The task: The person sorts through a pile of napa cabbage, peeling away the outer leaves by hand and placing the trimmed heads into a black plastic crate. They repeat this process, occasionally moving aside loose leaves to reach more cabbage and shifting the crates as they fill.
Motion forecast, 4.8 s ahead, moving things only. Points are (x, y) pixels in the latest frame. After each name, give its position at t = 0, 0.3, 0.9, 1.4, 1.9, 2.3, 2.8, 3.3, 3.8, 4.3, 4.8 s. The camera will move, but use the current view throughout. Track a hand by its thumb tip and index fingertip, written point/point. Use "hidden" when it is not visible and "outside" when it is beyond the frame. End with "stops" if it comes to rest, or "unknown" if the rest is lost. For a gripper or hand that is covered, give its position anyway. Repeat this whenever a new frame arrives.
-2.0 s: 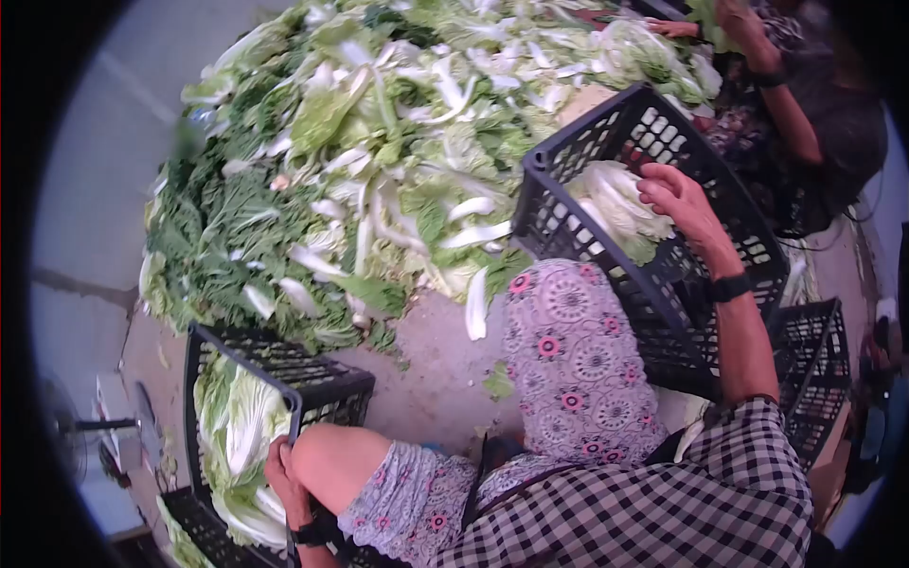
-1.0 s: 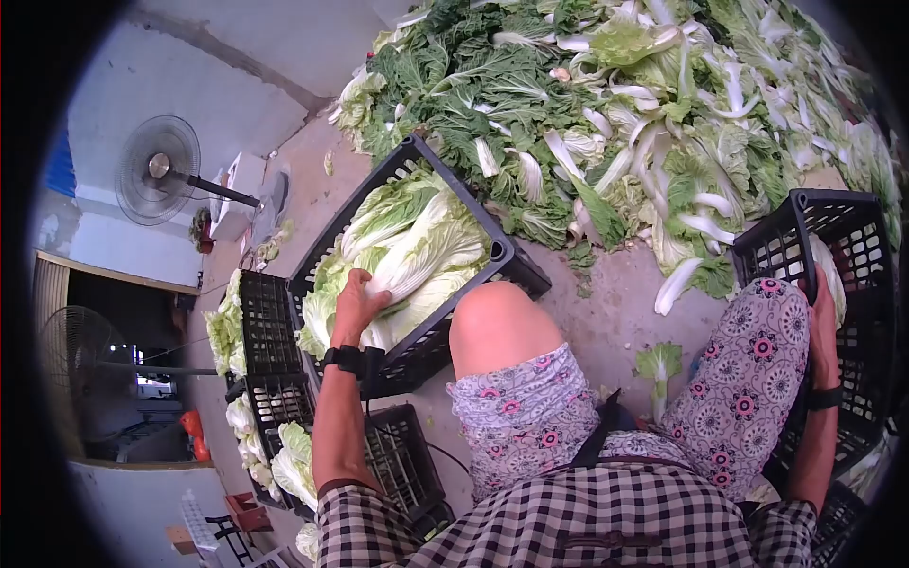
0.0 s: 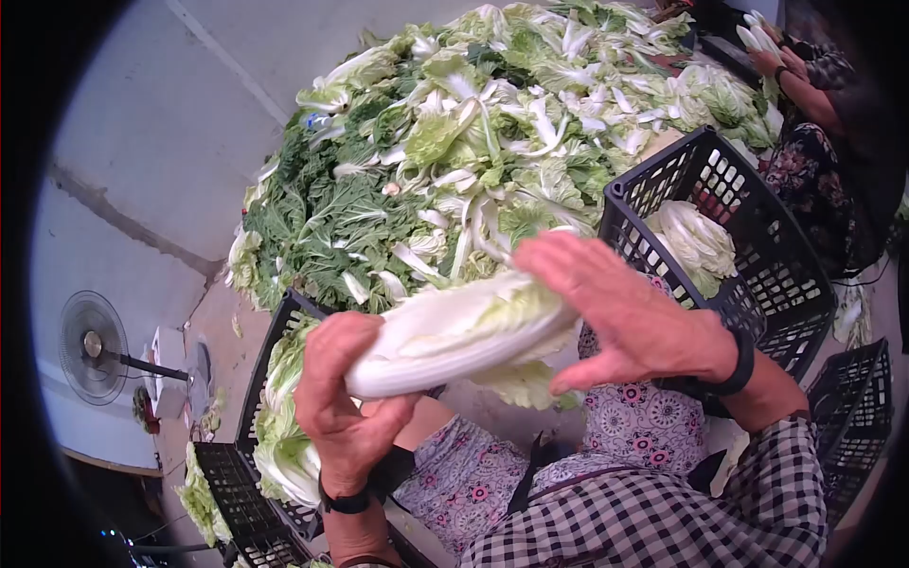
long white napa cabbage: (457, 335) (530, 285) (763, 202) (683, 240) stops
napa cabbage with loose green leaves: hidden hidden hidden (311, 413) (292, 445) (259, 460) (345, 292) (486, 343) (478, 353) (502, 345) (508, 357)
left hand: (414, 385)/(368, 329) (414, 388)/(357, 305) (352, 399)/(351, 386) (286, 438)/(267, 429) (302, 484)/(286, 485) (253, 493)/(252, 487) (291, 350)/(325, 333) (439, 385)/(469, 348) (458, 374)/(441, 332) (470, 371)/(452, 326) (452, 369)/(450, 336)
right hand: (558, 375)/(524, 257) (595, 328)/(582, 249) (759, 219)/(780, 188) (723, 246)/(718, 227) (664, 280)/(666, 241) (664, 277)/(663, 245) (666, 261)/(662, 221) (516, 380)/(472, 305) (497, 352)/(480, 287) (517, 358)/(497, 295) (513, 386)/(492, 324)

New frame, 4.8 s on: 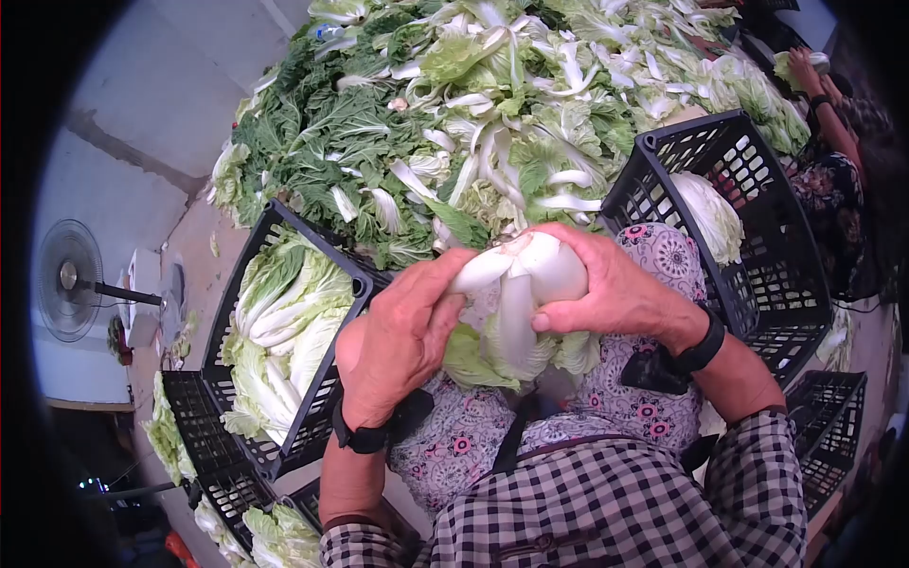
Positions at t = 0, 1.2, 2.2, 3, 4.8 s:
napa cabbage with loose green leaves: (528, 291) (742, 233) (763, 200) hidden hidden
green cabbage leaf with white stalk: (472, 305) hidden (490, 302) stops
left hand: (462, 296)/(466, 255) (576, 352)/(538, 280) (338, 348)/(336, 341) (351, 345)/(340, 342) unknown
right hand: (537, 326)/(516, 250) (597, 288)/(568, 225) (749, 216)/(763, 185) (687, 255)/(689, 210) unknown

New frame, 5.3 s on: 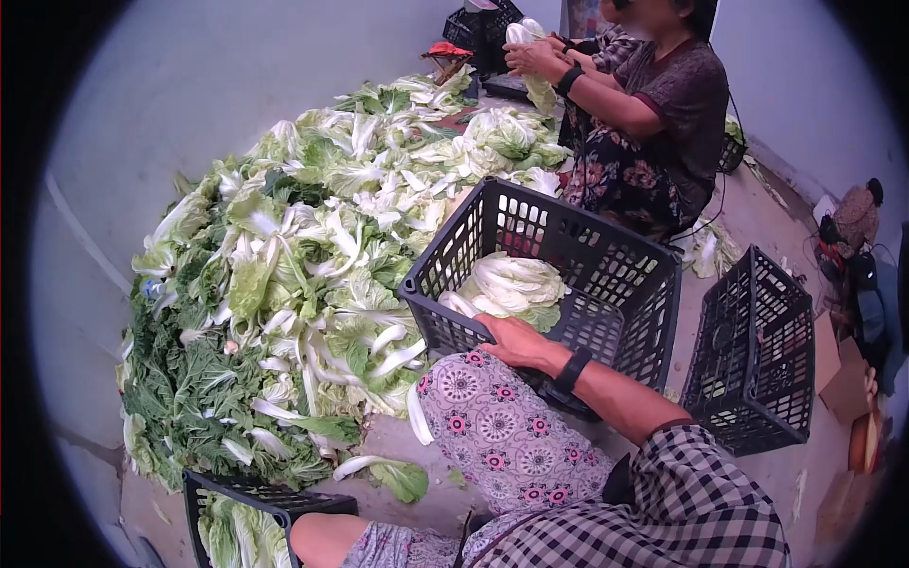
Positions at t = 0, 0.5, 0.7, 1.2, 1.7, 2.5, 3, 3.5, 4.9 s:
slender pale napa cabbage: (241, 537) (219, 557) (195, 544) (316, 477) (333, 447) (358, 481) (309, 481) (278, 504) (460, 305)
bunch of pale cabbage leaves: hidden hidden hidden hidden hidden (430, 456) (418, 508) (385, 384) (385, 384)

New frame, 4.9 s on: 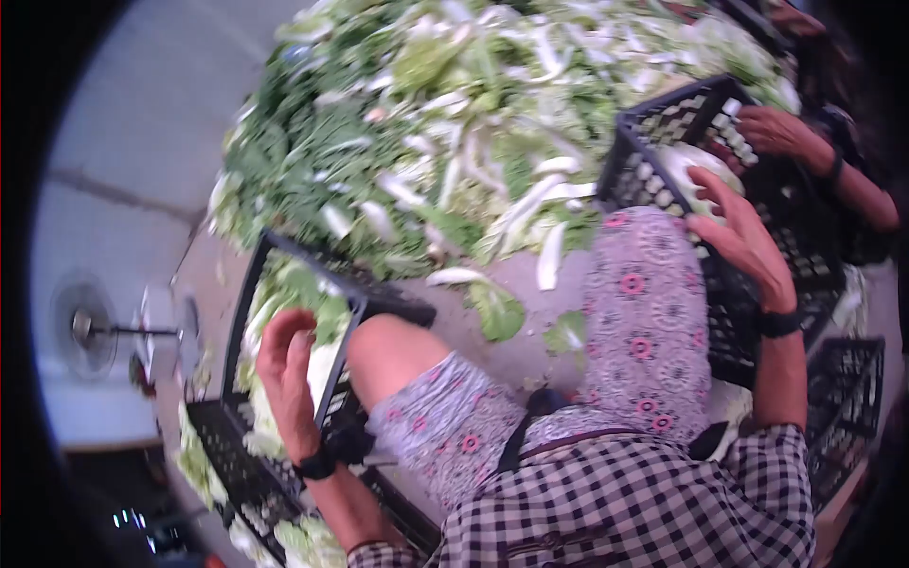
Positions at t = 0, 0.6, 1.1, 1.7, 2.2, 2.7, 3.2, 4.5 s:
broad frilly napa cabbage: (279, 416) (279, 416) (269, 411) (222, 348) (490, 287) (481, 292) (470, 264) (700, 182)
left hand: (303, 335)/(301, 316) (271, 419)/(262, 416) (313, 424)/(281, 406) (196, 409)/(209, 374) (373, 330)/(449, 278) (470, 327)/(448, 255) (402, 309)/(410, 260) (398, 321)/(395, 289)
right hand: (696, 221)/(694, 174) (677, 232)/(682, 188) (683, 234)/(685, 191) (699, 212)/(701, 180) (551, 343)/(515, 234) (526, 334)/(507, 210) (539, 318)/(513, 255) (726, 229)/(722, 192)

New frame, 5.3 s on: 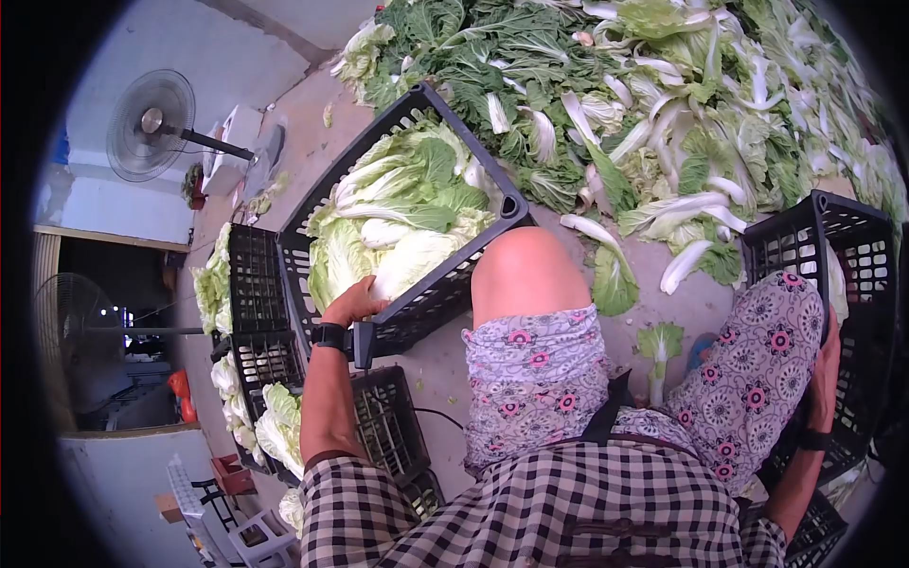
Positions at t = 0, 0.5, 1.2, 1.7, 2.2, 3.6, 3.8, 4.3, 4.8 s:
large plump napa cabbage: (419, 258) (424, 253) (438, 206) (412, 111) (779, 330) hidden hidden (838, 315) (847, 321)
left hand: (391, 306)/(376, 278) (377, 281)/(366, 268) (411, 220)/(395, 194) (331, 210)/(272, 120) (762, 435)/(839, 225) (716, 325)/(700, 250) (713, 315)/(697, 261) (711, 329)/(694, 280) (679, 314)/(663, 269)
right hand: (809, 330)/(826, 298) (812, 335)/(828, 299) (812, 332)/(831, 301) (828, 325)/(844, 295) (754, 405)/(811, 254) unknown

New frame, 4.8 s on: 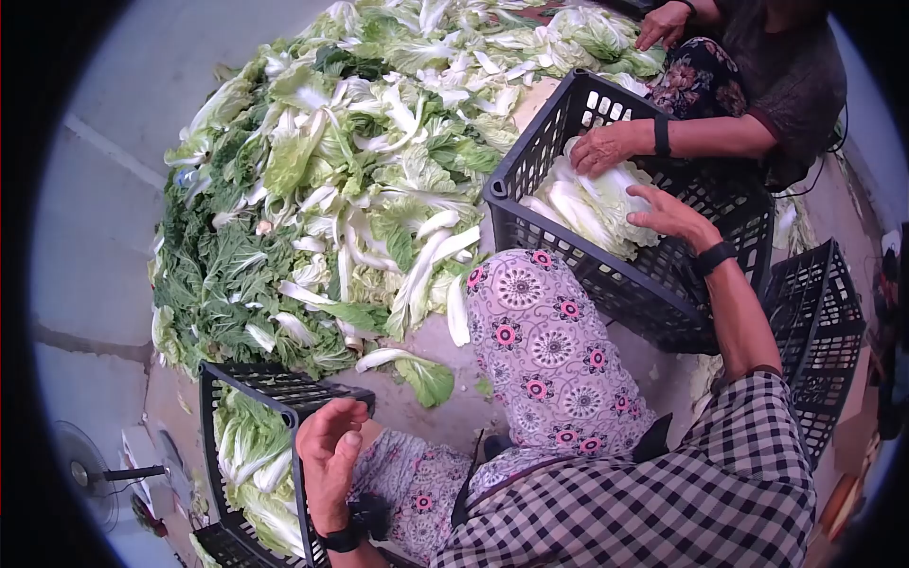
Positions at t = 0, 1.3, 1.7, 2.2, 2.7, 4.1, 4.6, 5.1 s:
small leafy napa cabbage: hidden (238, 435) (241, 442) (251, 430) (208, 402) (298, 403) (269, 447) (378, 404)
black plastic crate: (632, 213) (607, 224) (617, 220) (613, 225) (608, 212) (636, 208) stops
left hand: (357, 434)/(349, 402) (237, 472)/(216, 466) (241, 476)/(226, 474) (270, 460)/(256, 453) (192, 438)/(202, 415) (323, 404)/(269, 371) (239, 458)/(201, 412) (360, 484)/(255, 363)
right hand: (630, 219)/(630, 189) (581, 252)/(577, 237) (587, 250)/(581, 238) (577, 254)/(570, 241) (579, 263)/(573, 222) (357, 413)/(337, 375) (344, 342)/(314, 216) (408, 428)/(346, 338)

